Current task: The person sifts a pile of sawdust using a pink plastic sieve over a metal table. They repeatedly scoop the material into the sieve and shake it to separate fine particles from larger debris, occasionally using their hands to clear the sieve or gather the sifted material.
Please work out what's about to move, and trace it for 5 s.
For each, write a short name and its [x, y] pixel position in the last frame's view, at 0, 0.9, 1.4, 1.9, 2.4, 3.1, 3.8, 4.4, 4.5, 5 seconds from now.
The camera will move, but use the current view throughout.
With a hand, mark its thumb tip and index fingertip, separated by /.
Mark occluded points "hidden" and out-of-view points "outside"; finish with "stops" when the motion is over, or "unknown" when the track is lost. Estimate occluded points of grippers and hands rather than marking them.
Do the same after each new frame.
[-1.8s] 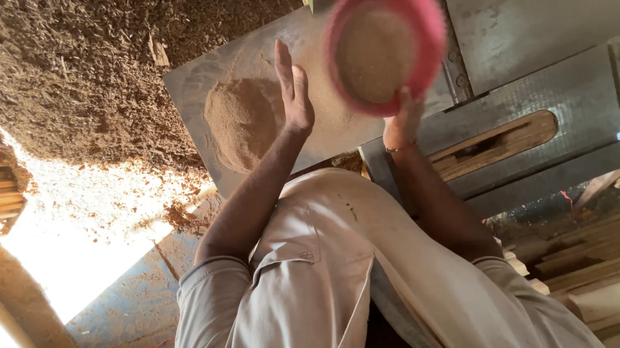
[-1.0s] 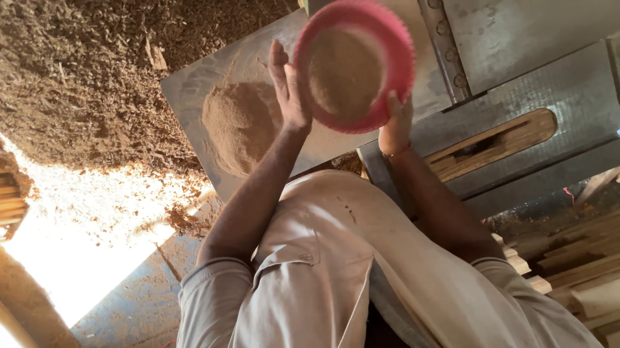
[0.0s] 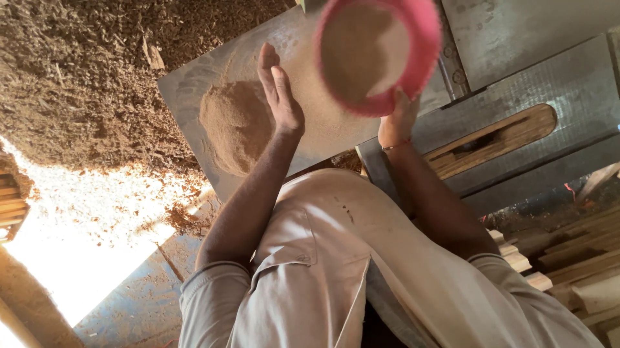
pink plastic sieve: [377, 52] [356, 61] [358, 51] [366, 69] [353, 76] [350, 72] [350, 73] [353, 70] [394, 45] [388, 47]
left hand: [278, 69]/[265, 45] [280, 70]/[270, 47] [320, 81]/[295, 53] [284, 70]/[284, 57] [271, 77]/[272, 57] [272, 73]/[272, 53] [294, 72]/[292, 59] [275, 68]/[282, 56] [274, 69]/[280, 58] [279, 75]/[282, 63]
right hand: [399, 91]/[406, 78] [386, 91]/[385, 85] [385, 91]/[399, 63] [414, 79]/[418, 61] [400, 88]/[406, 65] [397, 86]/[401, 65] [402, 76]/[399, 47] [397, 86]/[401, 72] [409, 89]/[415, 77] [405, 87]/[411, 76]

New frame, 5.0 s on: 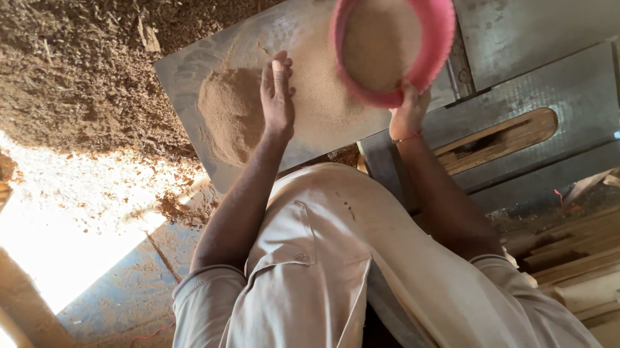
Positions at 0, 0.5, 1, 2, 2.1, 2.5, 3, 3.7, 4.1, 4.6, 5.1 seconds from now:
pink plastic sieve: [392, 43] [393, 42] [368, 61] [381, 45] [353, 64] [375, 47] [364, 53] [340, 59] [402, 32] [343, 52] [339, 45]
left hand: [278, 67]/[282, 54] [285, 68]/[282, 55] [305, 72]/[304, 51] [275, 68]/[282, 61] [274, 69]/[285, 60] [276, 69]/[284, 62] [283, 71]/[288, 63] [292, 70]/[280, 53] [271, 53]/[260, 27] [239, 59]/[240, 41] [238, 31]/[237, 8]
right hand: [407, 85]/[413, 74] [407, 81]/[417, 68] [415, 73]/[415, 51] [404, 81]/[414, 66] [399, 78]/[402, 64] [402, 80]/[407, 69] [397, 80]/[398, 71] [366, 113]/[394, 67] [394, 78]/[410, 71] [363, 104]/[374, 96] [349, 105]/[354, 96]

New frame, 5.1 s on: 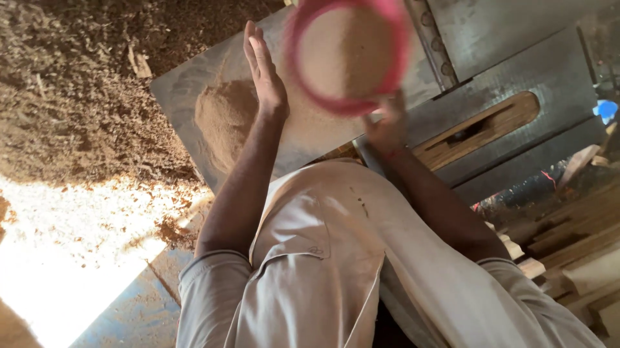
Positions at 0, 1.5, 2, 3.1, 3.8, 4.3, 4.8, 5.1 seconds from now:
pink plastic sieve: [348, 51] [339, 61] [339, 60] [376, 42] [362, 45] [356, 46] [334, 64] [329, 53]
left hand: [252, 47]/[246, 26] [251, 67]/[250, 50] [289, 72]/[290, 67] [245, 78]/[237, 66] [253, 77]/[248, 64] [253, 75]/[249, 60] [259, 69]/[249, 55] [282, 73]/[284, 67]
right hand: [360, 108]/[366, 98] [356, 121]/[362, 109] [374, 107]/[379, 87] [368, 99]/[381, 90] [363, 100]/[373, 91] [368, 98]/[373, 91] [364, 112]/[371, 101] [375, 97]/[382, 73]

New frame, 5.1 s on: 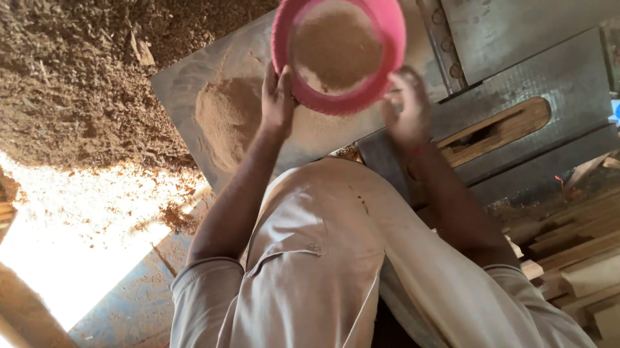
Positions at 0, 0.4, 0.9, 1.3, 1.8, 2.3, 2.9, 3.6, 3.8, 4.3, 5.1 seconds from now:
pink plastic sieve: [337, 48] [350, 41] [374, 45] [381, 37] [376, 44] [363, 50] [340, 58] [338, 55] [353, 49] [349, 48] [345, 44]
left hand: [287, 68]/[290, 62] [321, 98]/[301, 74] [275, 76]/[263, 61] [274, 74]/[264, 61] [271, 72]/[264, 59] [275, 55]/[261, 36] [270, 58]/[263, 41] [268, 58]/[265, 40] [268, 57]/[264, 38] [268, 55]/[265, 36] [271, 70]/[261, 54]
right hand: [382, 96]/[390, 72] [347, 106]/[369, 88] [371, 101]/[382, 95] [372, 98]/[389, 89] [378, 103]/[388, 93] [371, 108]/[380, 98] [369, 109]/[377, 100] [365, 111]/[374, 101] [367, 109]/[374, 102] [369, 108]/[374, 102] [361, 101]/[377, 91]

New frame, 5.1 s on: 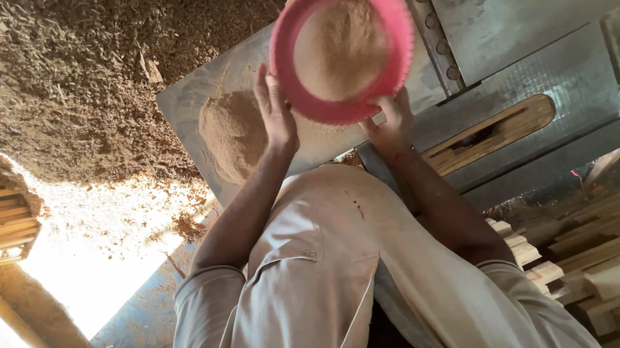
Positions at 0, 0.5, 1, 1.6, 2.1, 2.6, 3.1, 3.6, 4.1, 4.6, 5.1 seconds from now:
pink plastic sieve: [341, 52] [341, 59] [368, 45] [334, 64] [360, 51] [330, 49] [356, 52] [339, 67] [361, 51] [425, 47] [309, 51]
left hand: [269, 80]/[260, 65] [253, 81]/[251, 66] [255, 81]/[254, 66] [249, 80]/[251, 65] [254, 80]/[255, 64] [288, 86]/[280, 69] [268, 85]/[261, 69] [261, 84]/[258, 69] [261, 82]/[258, 69] [256, 74]/[256, 62] [274, 81]/[275, 70]
right hand: [359, 107]/[374, 97] [364, 113]/[377, 102] [373, 101]/[384, 92] [367, 113]/[374, 100] [373, 107]/[386, 97] [342, 123]/[358, 93] [366, 110]/[379, 100] [367, 119]/[379, 107] [374, 110]/[390, 100] [416, 92]/[436, 83] [384, 98]/[385, 95]

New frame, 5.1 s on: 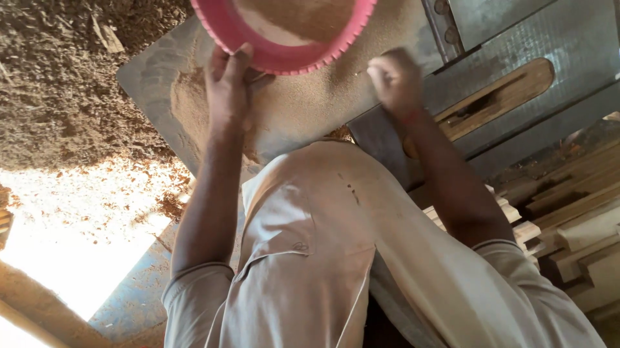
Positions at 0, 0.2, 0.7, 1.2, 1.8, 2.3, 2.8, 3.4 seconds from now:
pink plastic sieve: [284, 10] [275, 9] [263, 1] outside outside outside outside outside
left hand: [246, 48]/[246, 35] [238, 47]/[237, 32] [229, 43]/[230, 32] [230, 53]/[231, 41] [225, 68]/[224, 57] [224, 65]/[222, 54] [227, 58]/[226, 53] [277, 38]/[272, 32]
right hand: [371, 64]/[372, 60] [362, 75]/[366, 72] [360, 78]/[365, 77] [444, 32]/outside outside outside [407, 12]/outside [394, 33]/outside

